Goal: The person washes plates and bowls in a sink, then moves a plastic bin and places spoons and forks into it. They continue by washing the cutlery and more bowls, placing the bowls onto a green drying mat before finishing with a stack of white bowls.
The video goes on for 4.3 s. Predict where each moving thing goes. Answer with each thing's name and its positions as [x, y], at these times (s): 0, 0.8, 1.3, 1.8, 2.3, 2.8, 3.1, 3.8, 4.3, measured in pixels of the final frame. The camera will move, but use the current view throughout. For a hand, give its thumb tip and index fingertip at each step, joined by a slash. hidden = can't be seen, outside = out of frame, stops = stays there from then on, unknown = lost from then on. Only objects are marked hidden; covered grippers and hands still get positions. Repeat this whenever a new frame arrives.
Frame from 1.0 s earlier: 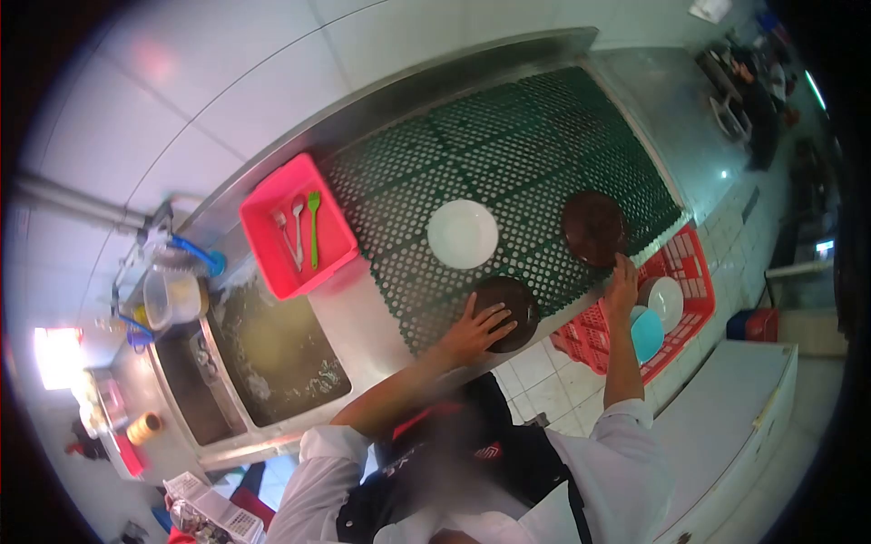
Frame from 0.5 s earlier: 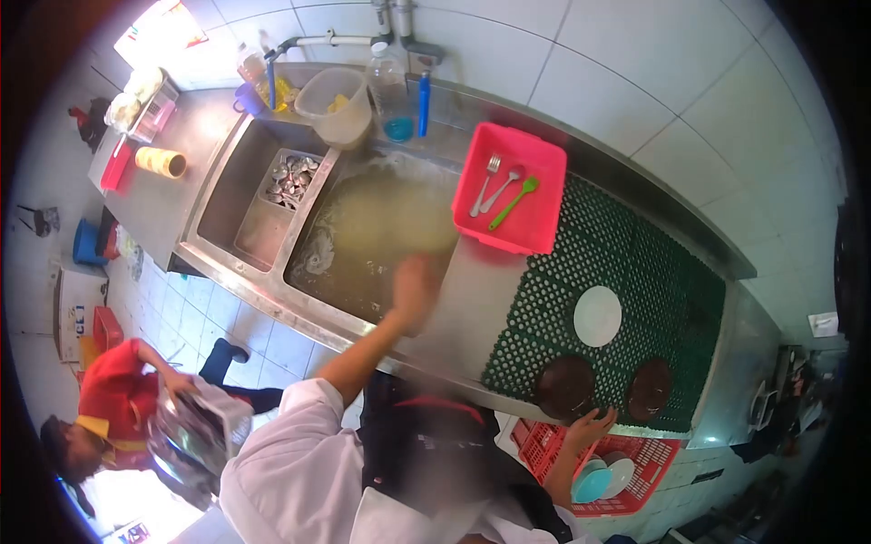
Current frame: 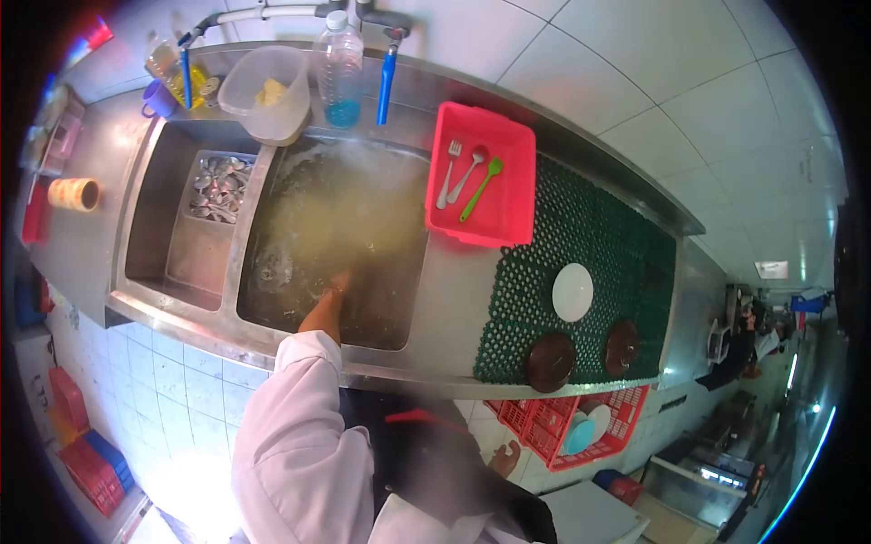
stack of dark brown plates: hidden [369, 295] [346, 270] [347, 222] [327, 274] [361, 290] [467, 330] [570, 362] [566, 360]
left hand: [352, 273]/[353, 271] [350, 279]/[339, 251] [322, 282]/[336, 240] [337, 270]/[286, 175] [261, 258]/[280, 234] [312, 265]/[341, 258] [447, 296]/[454, 290] [560, 338]/[564, 324] [564, 332]/[568, 323]
right hand: [504, 446]/[514, 441] [401, 318]/[396, 313] [384, 247]/[335, 238] [409, 201]/[387, 189] [388, 246]/[371, 247] [419, 271]/[406, 255] [513, 329]/[503, 311] [600, 371]/[596, 354] [594, 364]/[593, 351]

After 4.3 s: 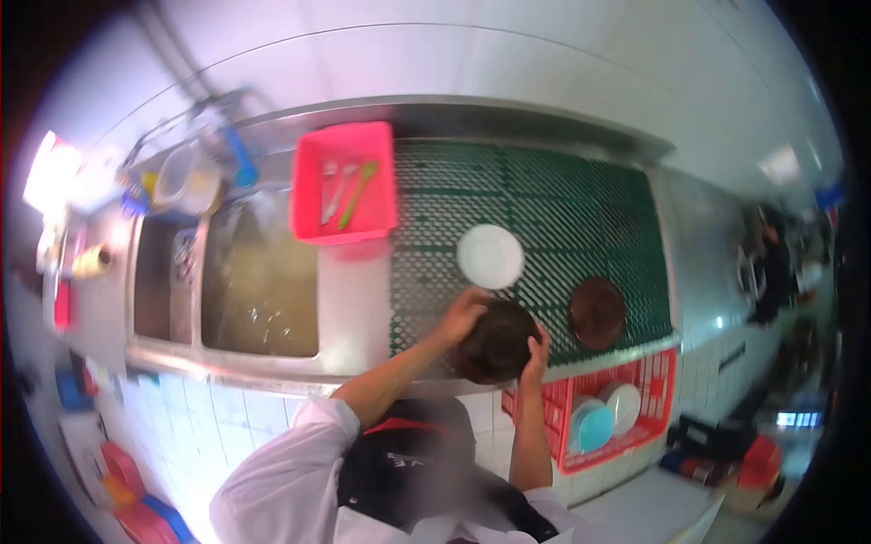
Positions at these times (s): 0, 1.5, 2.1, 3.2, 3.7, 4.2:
stack of white bowls: hidden hidden hidden hidden [239, 252] [224, 237]
left hand: [480, 309]/[487, 299] [279, 296]/[282, 286] [270, 284]/[272, 281] [283, 297]/[277, 290] [229, 266]/[233, 259] [205, 237]/[216, 226]
right hand: [533, 339]/[534, 324] [421, 454]/[427, 452] [280, 330]/[288, 319] [276, 286]/[282, 280] [250, 258]/[255, 234] [237, 232]/[245, 213]

